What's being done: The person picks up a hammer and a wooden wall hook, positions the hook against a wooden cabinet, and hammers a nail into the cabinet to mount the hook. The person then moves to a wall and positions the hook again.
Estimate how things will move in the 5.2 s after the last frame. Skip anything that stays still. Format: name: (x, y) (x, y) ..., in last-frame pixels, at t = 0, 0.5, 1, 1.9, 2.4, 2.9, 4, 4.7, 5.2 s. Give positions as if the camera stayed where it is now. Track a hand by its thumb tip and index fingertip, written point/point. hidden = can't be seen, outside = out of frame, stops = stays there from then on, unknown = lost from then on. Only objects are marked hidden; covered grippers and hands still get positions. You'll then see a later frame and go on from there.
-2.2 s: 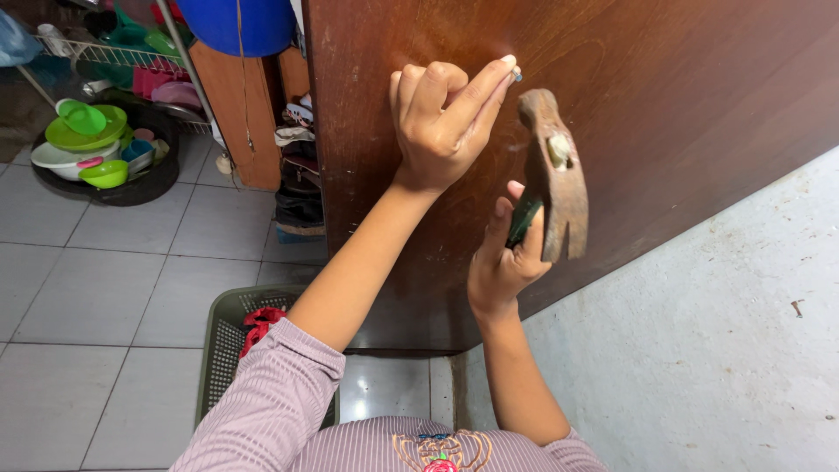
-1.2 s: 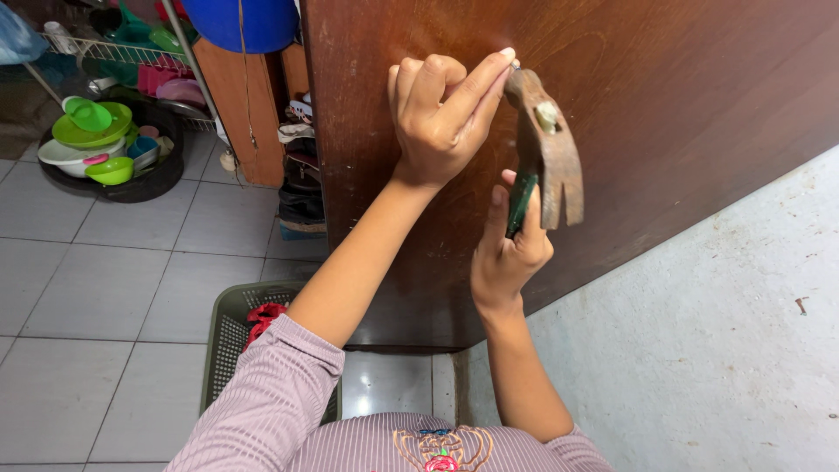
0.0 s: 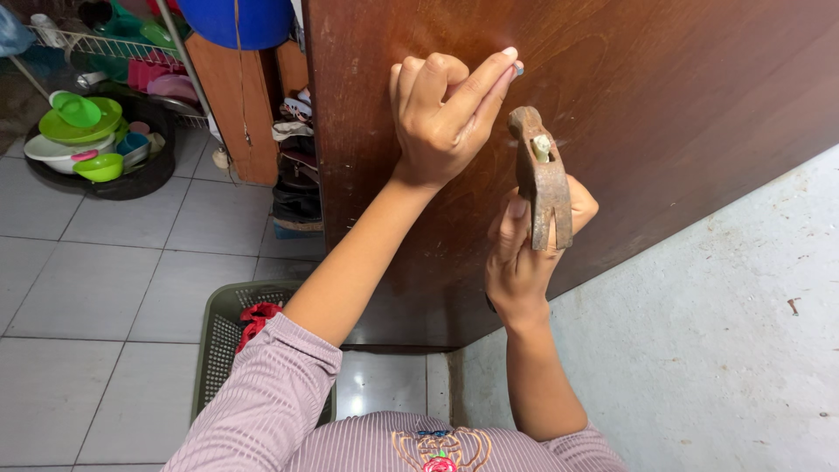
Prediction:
claw hammer with green and black handle: (537, 197) (503, 280) (521, 290) (578, 265) (582, 251) (564, 190) (547, 166) (583, 199) (556, 171)
small metal nail: (518, 71) (520, 62) (518, 67) (520, 63) (523, 69) (534, 63) (537, 53) stops
left hand: (511, 66)/(512, 49) (511, 59)/(513, 43) (516, 62)/(512, 51) (519, 59)/(518, 47) (521, 64)/(519, 51) (529, 61)/(529, 50) (530, 54)/(532, 39) (534, 57)/(536, 42) (526, 63)/(538, 43)
right hand: (520, 204)/(523, 184) (528, 249)/(516, 244) (529, 266)/(531, 245) (584, 262)/(578, 232) (563, 262)/(573, 240) (527, 225)/(566, 194) (521, 206)/(533, 174) (540, 227)/(603, 196) (525, 211)/(551, 182)

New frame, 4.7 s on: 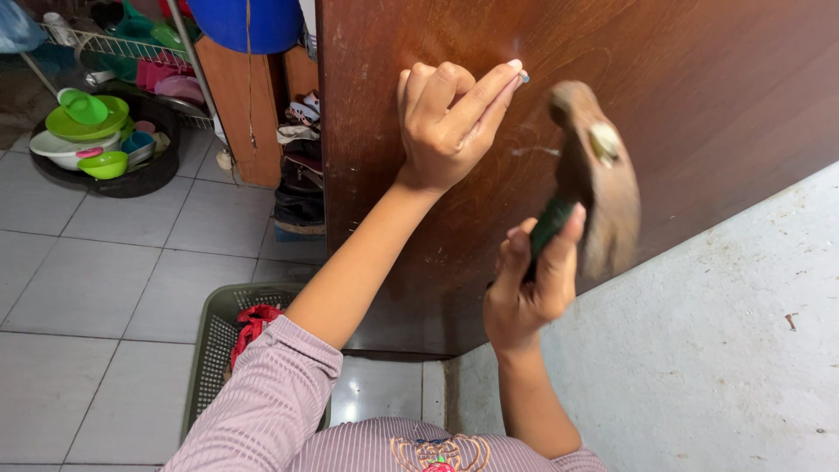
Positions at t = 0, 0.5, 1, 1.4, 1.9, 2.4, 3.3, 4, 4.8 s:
claw hammer with green and black handle: (561, 210) (538, 183) (536, 180) (532, 179) (558, 205) (573, 215) (560, 211) stops
small metal nail: (523, 77) (523, 75) (518, 72) (518, 70) (524, 76) (521, 74) (507, 93) (506, 88) (485, 70)
left hand: (516, 74)/(518, 60) (509, 79)/(519, 61) (512, 76)/(515, 59) (512, 76)/(515, 61) (513, 74)/(516, 60) (514, 76)/(508, 57) (514, 84)/(514, 73) (515, 85)/(512, 72) (481, 80)/(484, 58)
right hand: (521, 236)/(580, 207) (508, 220)/(533, 193) (511, 222)/(550, 188) (512, 221)/(536, 194) (520, 235)/(573, 206) (535, 236)/(595, 212) (529, 233)/(577, 202) stops

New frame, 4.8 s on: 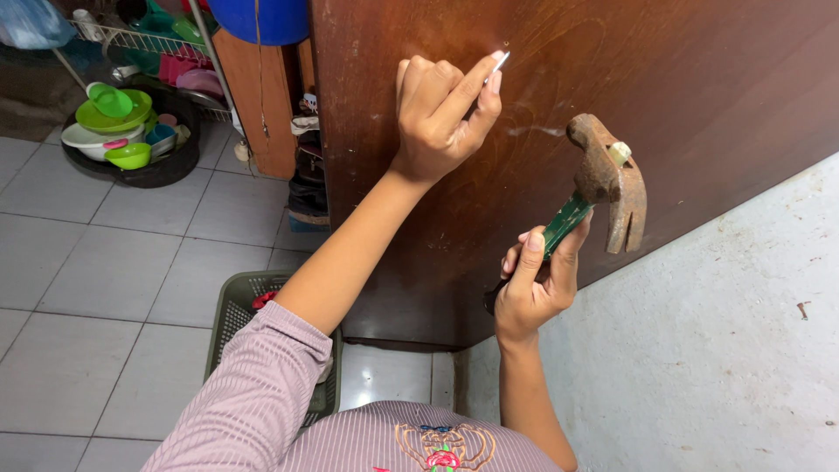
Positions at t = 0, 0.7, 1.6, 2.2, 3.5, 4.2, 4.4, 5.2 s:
claw hammer with green and black handle: (568, 218) (549, 175) (468, 139) (480, 294) outside outside outside outside
small metal nail: (499, 63) (440, 147) (429, 176) hidden outside outside outside outside
left hand: (494, 73)/(498, 51) (432, 150)/(435, 146) (427, 179)/(423, 174) (428, 281)/(422, 289) outside outside outside outside
right hand: (536, 236)/(587, 207) (523, 171)/(521, 171) (472, 150)/(521, 79) (451, 285)/(452, 268) outside outside outside outside

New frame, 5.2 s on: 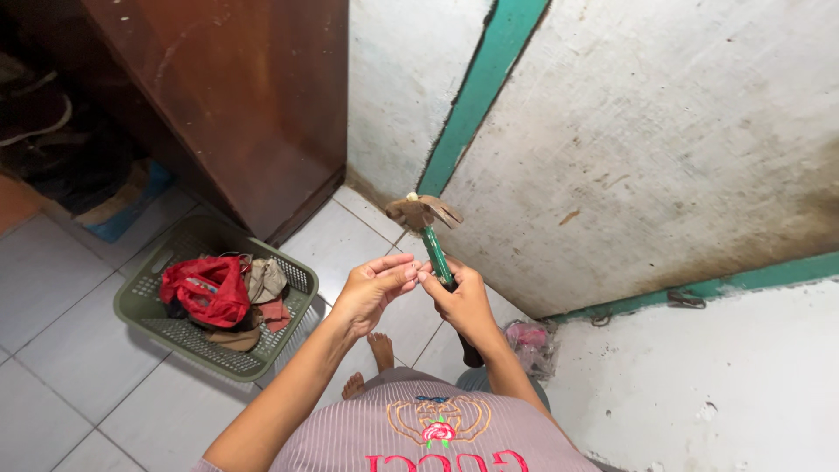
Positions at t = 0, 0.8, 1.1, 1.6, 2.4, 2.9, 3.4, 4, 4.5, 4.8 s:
claw hammer with green and black handle: (438, 260) (240, 414) outside outside outside outside outside outside outside (612, 418)
small metal nail: (418, 269) (251, 436) hidden hidden hidden hidden hidden hidden hidden hidden
wooden rack with metal hooks: hidden hidden outside outside outside outside outside outside (436, 440) (568, 376)
left hand: (408, 269)/(410, 259) (234, 450)/(241, 424) outside outside outside outside outside outside (415, 406)/(414, 412) (532, 334)/(519, 343)
right hand: (420, 275)/(420, 277) (233, 455)/(234, 444) outside outside outside outside outside outside outside (604, 418)/(609, 418)

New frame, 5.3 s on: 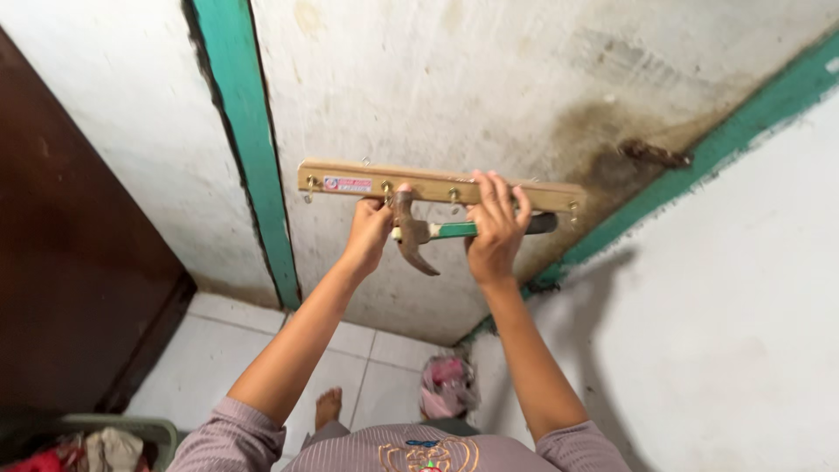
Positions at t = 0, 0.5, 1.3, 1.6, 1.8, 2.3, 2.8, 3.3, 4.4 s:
claw hammer with green and black handle: (459, 229) (466, 133) (464, 105) (470, 105) (472, 105) (463, 99) (466, 99) (463, 95) (457, 87)
wooden rack with metal hooks: (442, 189) (459, 81) (450, 52) (458, 54) (461, 53) (446, 48) (461, 50) (459, 48) (455, 42)
left hand: (402, 191)/(408, 200) (379, 93)/(360, 62) (388, 46)/(378, 11) (391, 46)/(381, 10) (396, 48)/(379, 5) (382, 44)/(362, 5) (372, 165)/(385, 165) (350, 179)/(361, 171) (324, 117)/(334, 122)
right hand: (473, 205)/(474, 220) (486, 96)/(479, 120) (485, 78)/(475, 98) (491, 79)/(481, 93) (495, 79)/(485, 86) (482, 74)/(472, 93) (490, 74)/(476, 90) (487, 72)/(471, 88) (482, 65)/(467, 81)

